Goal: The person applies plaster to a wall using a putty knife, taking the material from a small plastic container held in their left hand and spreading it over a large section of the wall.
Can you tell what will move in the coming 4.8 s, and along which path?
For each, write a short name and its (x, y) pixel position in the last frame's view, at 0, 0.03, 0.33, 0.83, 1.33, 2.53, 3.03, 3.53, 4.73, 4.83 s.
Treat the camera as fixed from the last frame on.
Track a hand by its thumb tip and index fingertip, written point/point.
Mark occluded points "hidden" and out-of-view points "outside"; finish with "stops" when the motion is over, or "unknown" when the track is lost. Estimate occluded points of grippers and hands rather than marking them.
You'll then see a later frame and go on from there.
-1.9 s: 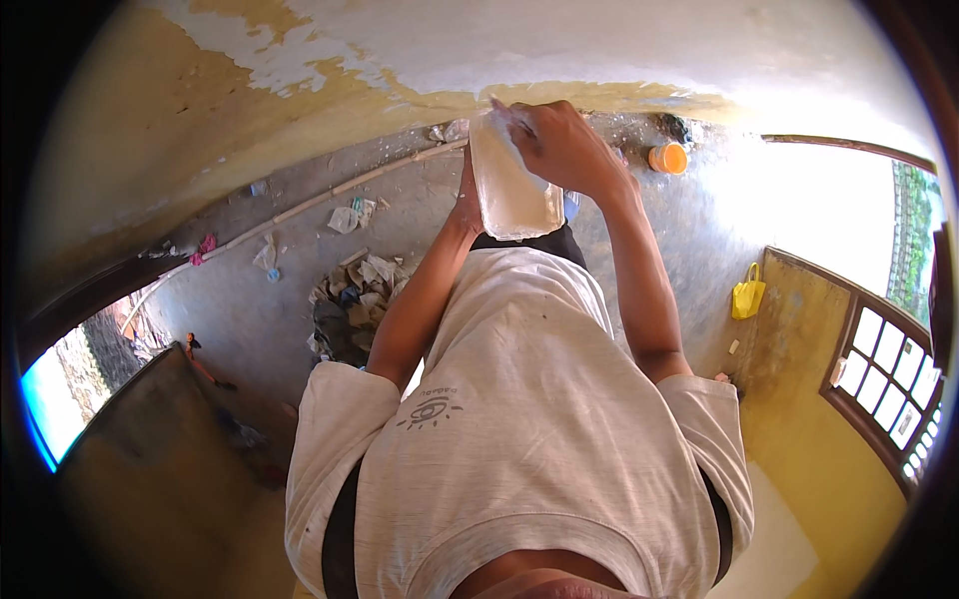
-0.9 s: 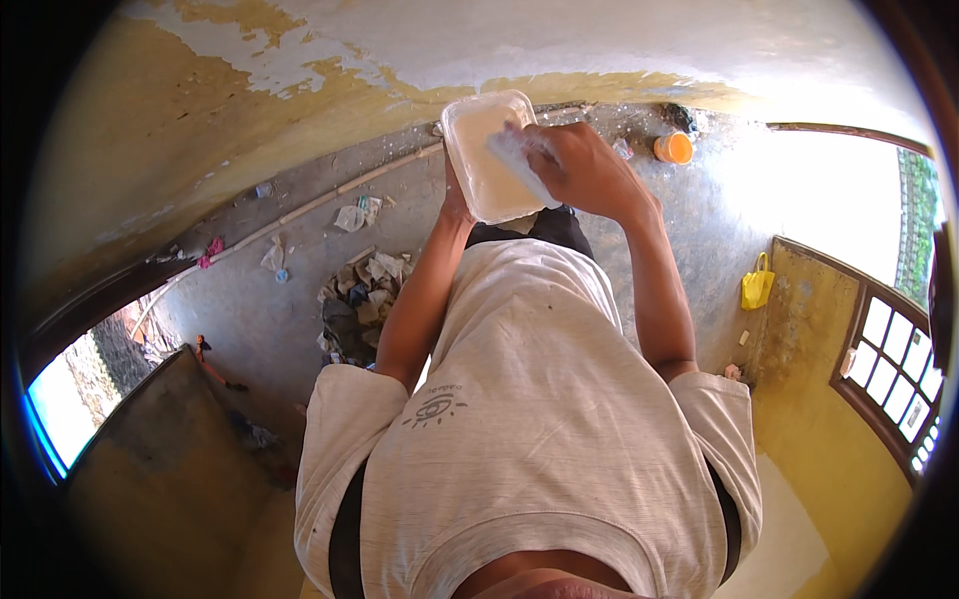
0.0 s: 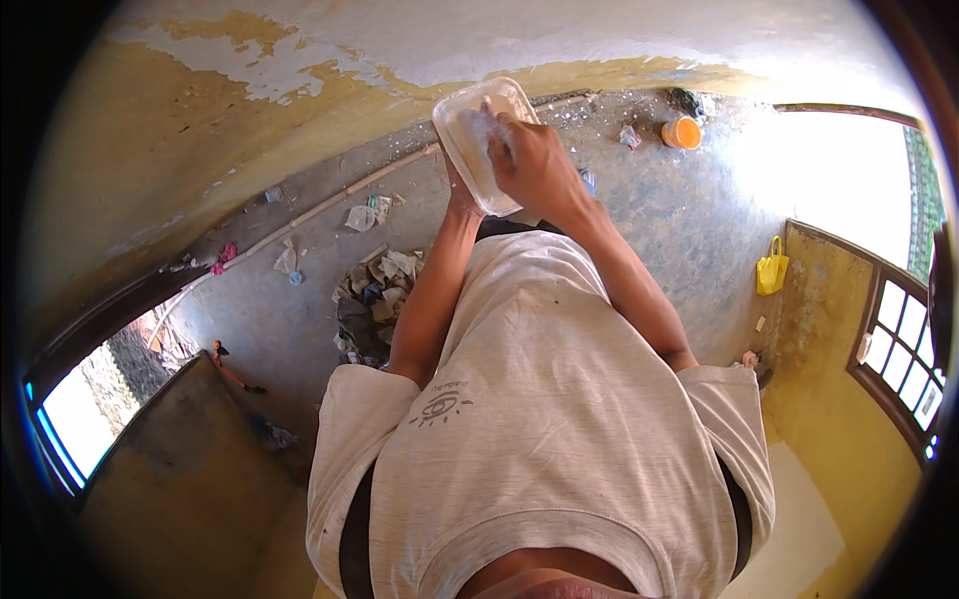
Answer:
white plastic plaster container: (482, 144) (486, 143) (497, 130) (497, 144) (508, 135) (510, 136) (507, 133) (513, 128) stops
wide putty knife: (487, 132) (493, 127) (467, 143) (523, 121) (550, 111) (545, 107) (538, 107) (534, 95) stops
left hand: (442, 128)/(482, 106) (444, 125)/(484, 102) (442, 128)/(486, 107) (442, 120)/(498, 95) (445, 118)/(501, 93) (448, 116)/(505, 95) (448, 115)/(504, 86) (454, 109)/(510, 82) (455, 102)/(511, 82) (457, 101)/(514, 83)
right hand: (497, 143)/(498, 137) (504, 139)/(507, 134) (488, 148)/(490, 144) (537, 122)/(535, 100) (566, 123)/(569, 120) (556, 122)/(557, 115) (551, 117)/(549, 108) (545, 113)/(535, 92) (550, 109)/(548, 103) (551, 109)/(549, 103)

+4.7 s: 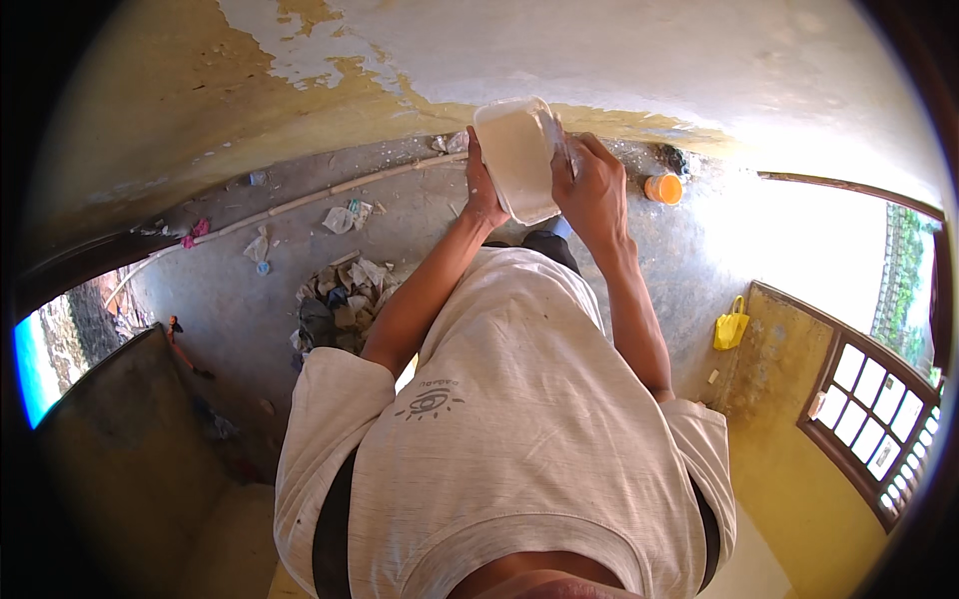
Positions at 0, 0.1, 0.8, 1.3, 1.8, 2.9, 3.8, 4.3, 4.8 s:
white plastic plaster container: (521, 159) (524, 160) (524, 165) (523, 171) (518, 173) (513, 171) stops
wide putty knife: (556, 139) (558, 139) (555, 151) (554, 157) (550, 156) (551, 167) (534, 168) (549, 173) (521, 182)
left hand: (472, 128)/(528, 120) (474, 127)/(530, 120) (469, 134)/(534, 124) (470, 141)/(531, 133) (464, 143)/(528, 132) (454, 144)/(519, 131) (465, 145)/(525, 135) (463, 148)/(519, 134) (462, 150)/(518, 139)
right hand: (563, 154)/(562, 147) (564, 154)/(563, 147) (566, 162)/(565, 163) (562, 169)/(563, 171) (557, 170)/(561, 173) (573, 179)/(574, 176) (553, 184)/(554, 181) (562, 190)/(562, 186) (537, 196)/(539, 199)

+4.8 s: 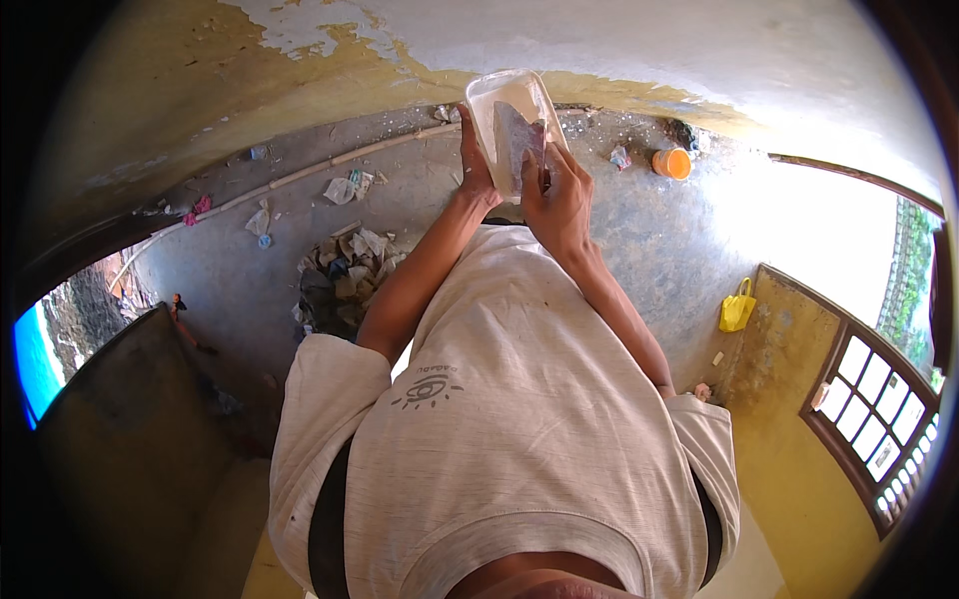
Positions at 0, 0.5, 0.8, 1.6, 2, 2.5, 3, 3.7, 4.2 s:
wide putty knife: (518, 141) (557, 136) (532, 142) (541, 119) (555, 114) (572, 104) (553, 111) stops
right hand: (536, 155)/(538, 159) (567, 152)/(567, 151) (543, 157)/(541, 150) (556, 133)/(557, 127) (580, 127)/(579, 123) (586, 126)/(584, 125) (568, 142)/(565, 127) (569, 141)/(568, 128) (562, 143)/(557, 129)

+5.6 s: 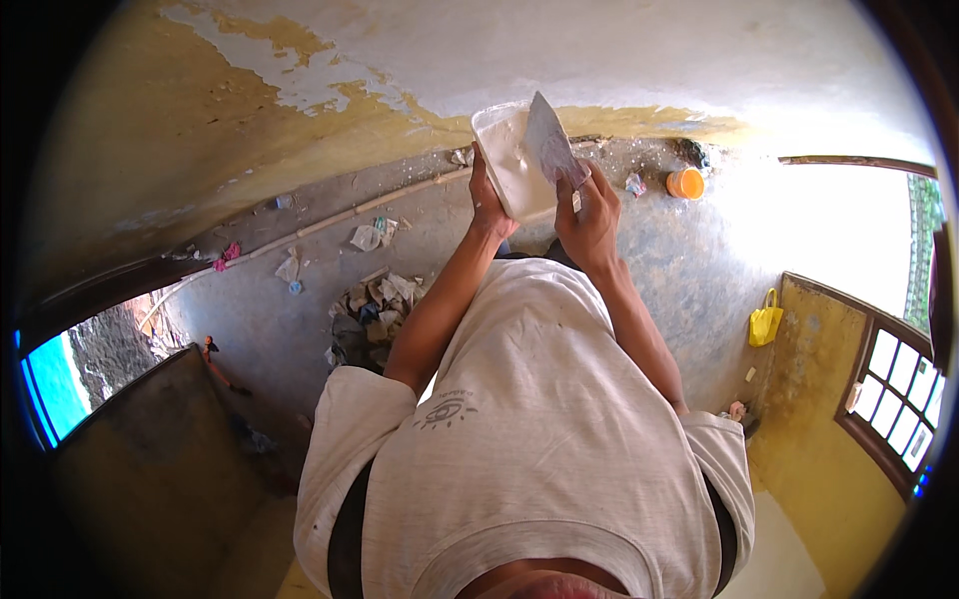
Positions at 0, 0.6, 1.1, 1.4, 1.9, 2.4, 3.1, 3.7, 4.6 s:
right hand: (561, 178)/(559, 173) (573, 159)/(576, 157) (573, 162)/(579, 165) (571, 156)/(580, 166) (569, 162)/(580, 166) (578, 167)/(588, 175) (577, 172)/(576, 164) (559, 177)/(557, 173) (556, 182)/(557, 180)

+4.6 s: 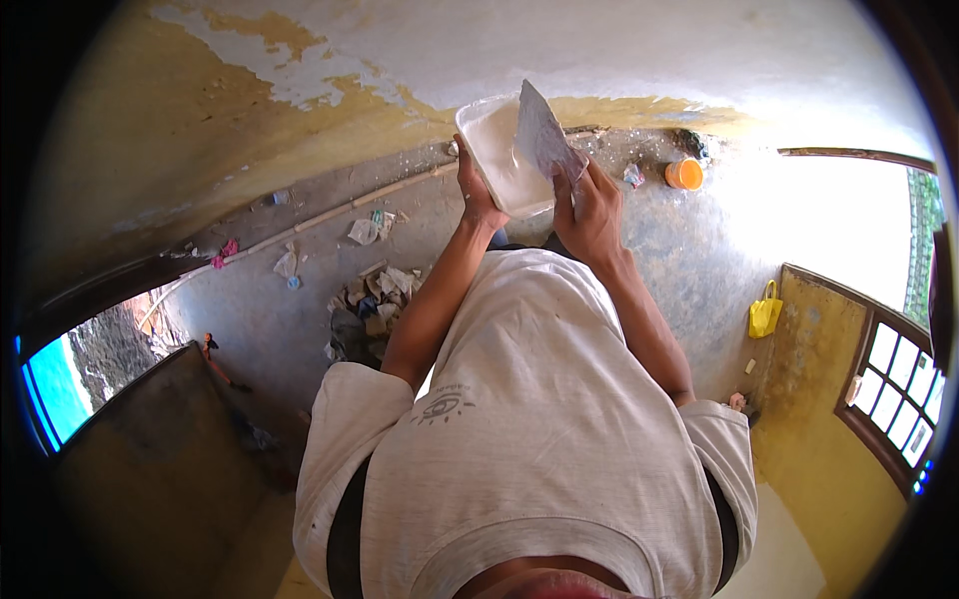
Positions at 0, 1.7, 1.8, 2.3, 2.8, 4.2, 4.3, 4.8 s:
white plastic plaster container: (505, 156) (511, 154) (510, 157) (506, 162) (507, 164) (504, 178) (505, 181) (512, 174)
wide putty knife: (544, 138) (555, 126) (545, 132) (515, 150) (509, 166) (536, 167) (538, 168) (578, 178)
left hand: (456, 138)/(506, 118) (457, 137)/(509, 119) (459, 138)/(510, 119) (445, 143)/(507, 117) (448, 150)/(501, 129) (461, 150)/(512, 136) (465, 153)/(515, 141) (469, 158)/(510, 143)
right hand: (550, 177)/(552, 175) (577, 147)/(578, 140) (569, 148)/(570, 149) (529, 166)/(539, 170) (520, 184)/(526, 181) (559, 171)/(559, 167) (545, 183)/(551, 182) (591, 188)/(585, 181)

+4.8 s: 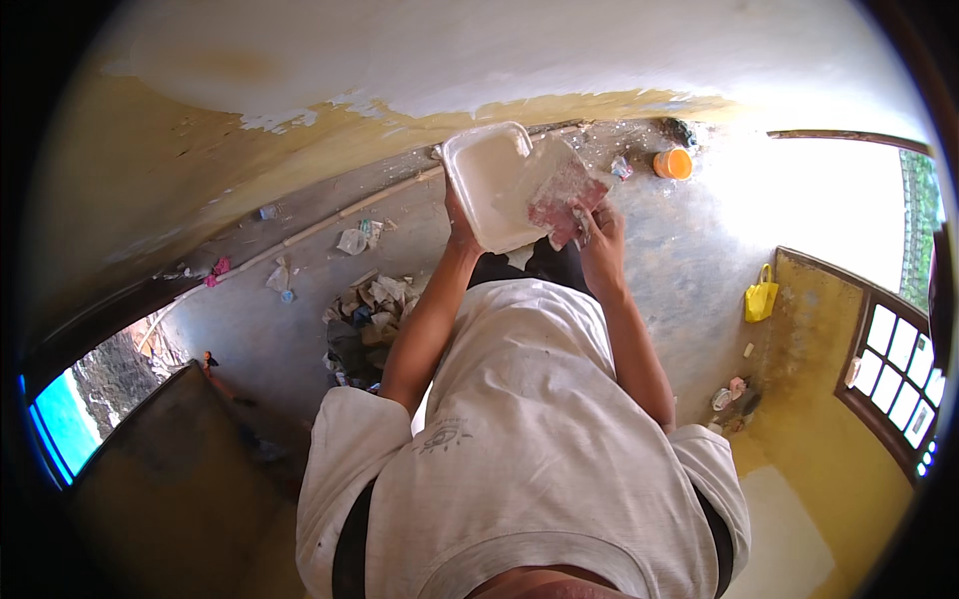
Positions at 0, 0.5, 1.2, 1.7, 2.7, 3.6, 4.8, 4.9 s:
white plastic plaster container: (494, 187) (471, 236) (487, 252) (448, 270) (403, 290) (392, 289) (404, 278) (403, 277)
wide putty knife: (562, 192) (510, 137) (552, 100) (508, 89) (435, 121) (423, 108) (513, 81) (469, 84)
left hand: (448, 174)/(491, 154) (432, 238)/(452, 213) (460, 256)/(475, 228) (419, 274)/(438, 245) (381, 270)/(397, 250) (366, 273)/(388, 244) (382, 256)/(403, 230) (378, 258)/(401, 230)
right hand: (576, 202)/(570, 195) (532, 136)/(517, 140) (568, 104)/(560, 99) (514, 94)/(501, 88) (436, 136)/(439, 129) (416, 123)/(422, 119) (491, 91)/(504, 86) (451, 100)/(464, 92)

